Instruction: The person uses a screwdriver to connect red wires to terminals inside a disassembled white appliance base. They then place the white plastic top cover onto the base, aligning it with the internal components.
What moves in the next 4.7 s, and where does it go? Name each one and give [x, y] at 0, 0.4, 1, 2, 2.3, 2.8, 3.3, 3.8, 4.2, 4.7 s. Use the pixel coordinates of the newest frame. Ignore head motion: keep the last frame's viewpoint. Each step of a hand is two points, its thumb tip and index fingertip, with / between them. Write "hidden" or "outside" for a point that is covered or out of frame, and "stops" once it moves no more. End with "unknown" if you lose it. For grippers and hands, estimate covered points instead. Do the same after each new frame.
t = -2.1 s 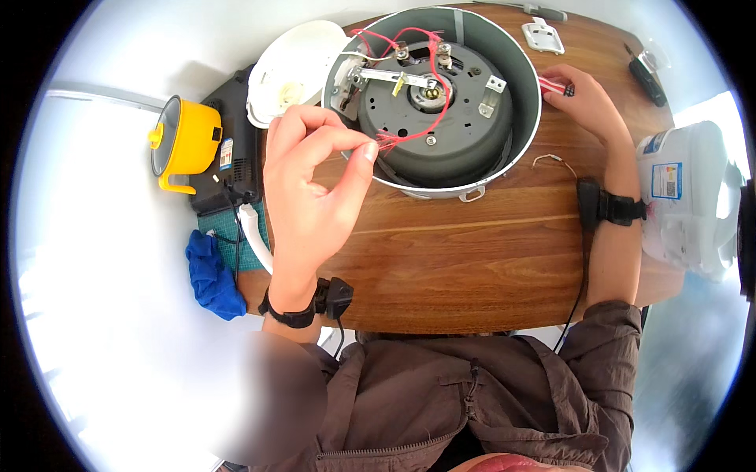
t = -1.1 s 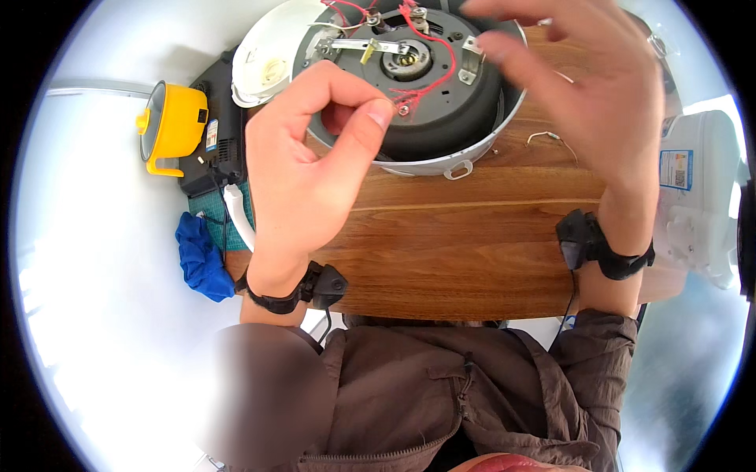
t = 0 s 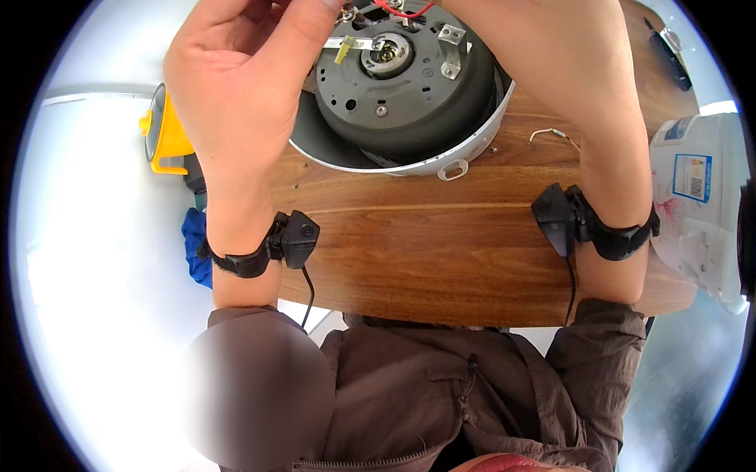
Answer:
white rice cooker base: [392, 68] [398, 76] [399, 74] [399, 77] [407, 75] [409, 69] [408, 74] [423, 76] [411, 81] [404, 86]
red wire: [404, 13] [404, 12] [404, 13] [409, 13] [412, 12] [401, 8] [379, 13] [384, 27] [379, 16] [409, 7]
left hand: outside outside outside outside [280, 42]/[278, 25] [270, 63]/[267, 53] [271, 29]/[274, 18] [293, 50]/[297, 33] [288, 43]/[299, 31] [285, 50]/[294, 37]
right hand: outside outside outside outside outside [386, 10]/[383, 2] [338, 28]/[333, 18] [329, 42]/[332, 34] [326, 45]/[328, 31] [366, 33]/[373, 24]

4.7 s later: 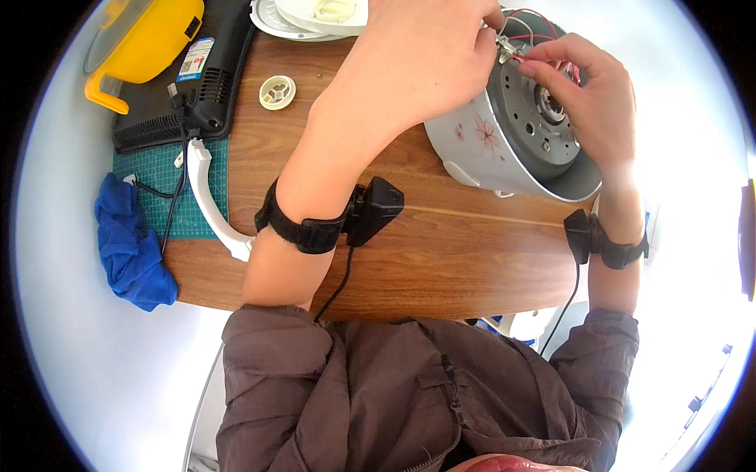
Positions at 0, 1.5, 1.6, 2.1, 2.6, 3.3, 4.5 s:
white rice cooker base: [520, 118] [526, 107] [530, 109] [535, 111] [535, 111] [526, 112] [537, 110]
red wire: [555, 66] [566, 71] [572, 75] [566, 69] [567, 68] [554, 81] [545, 69]
left hand: [483, 26]/[494, 21] [488, 19]/[495, 15] [484, 21]/[493, 17] [481, 28]/[491, 20] [478, 31]/[492, 14] [452, 19]/[469, 14] [481, 49]/[504, 36]
right hand: [532, 67]/[532, 60] [545, 63]/[550, 59] [547, 62]/[553, 58] [539, 59]/[549, 56] [541, 60]/[551, 57] [540, 79]/[534, 66] [544, 70]/[559, 72]

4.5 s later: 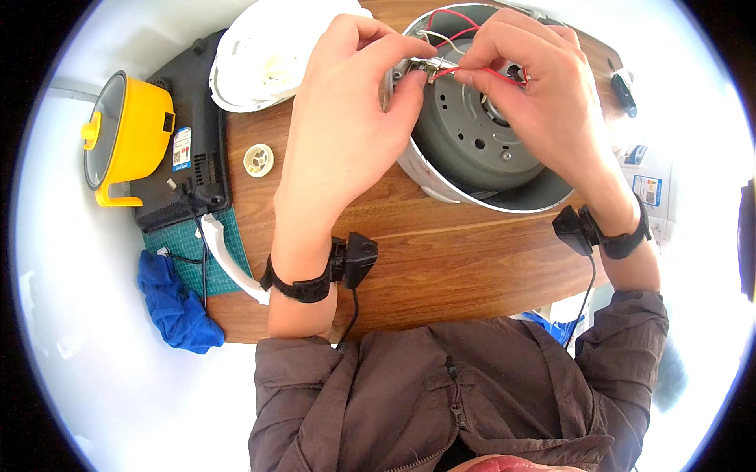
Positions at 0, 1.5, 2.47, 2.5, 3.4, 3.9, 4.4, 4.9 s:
red wire: [478, 71] [471, 66] [453, 65] [453, 66] [439, 70] [455, 72] [476, 68] [476, 68]
left hand: [407, 75]/[425, 51] [385, 58]/[397, 41] [381, 53]/[387, 36] [381, 54]/[387, 37] [382, 57]/[387, 42] [382, 57]/[387, 42] [452, 80]/[471, 41] [427, 77]/[434, 41]
right hand: [479, 71]/[493, 69] [475, 73]/[480, 73] [478, 77]/[487, 74] [478, 77]/[486, 73] [478, 70]/[479, 75] [497, 66]/[501, 59] [609, 117]/[608, 98] [597, 149]/[599, 137]

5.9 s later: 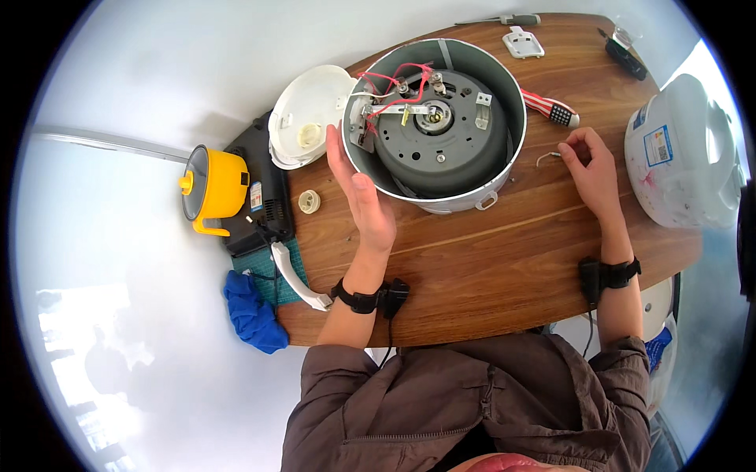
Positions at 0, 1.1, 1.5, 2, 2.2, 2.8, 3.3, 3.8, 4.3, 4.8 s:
left hand: [357, 174]/[334, 127] [375, 173]/[340, 121] [375, 167]/[344, 120] [357, 132]/[357, 106] [356, 133]/[358, 107] [356, 132]/[369, 110] [358, 130]/[367, 107] stops

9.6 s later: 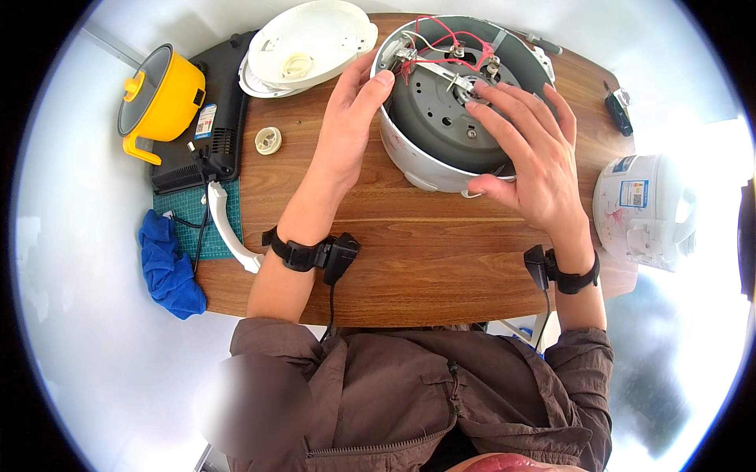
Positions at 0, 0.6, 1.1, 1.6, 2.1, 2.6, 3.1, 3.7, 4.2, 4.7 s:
white rice cooker base: [463, 105] [464, 103] [464, 103] [468, 102] [468, 107] [497, 84] [464, 85] [455, 101] [481, 105] [469, 97]
left hand: [389, 72]/[386, 52] [295, 55]/[316, 34] [222, 154]/[228, 142] [273, 160]/[267, 138] [274, 148]/[267, 123] [289, 109]/[283, 83] [315, 103]/[377, 103] [338, 109]/[387, 100] [218, 124]/[229, 111] [225, 145]/[225, 134]
right hand: [462, 186]/[478, 110] [561, 149]/[579, 72] [565, 127]/[559, 101] [540, 135]/[532, 96] [541, 127]/[543, 87] [575, 112]/[571, 72] [571, 117]/[565, 58] [571, 145]/[566, 96] [575, 137]/[568, 103] [557, 129]/[546, 85]

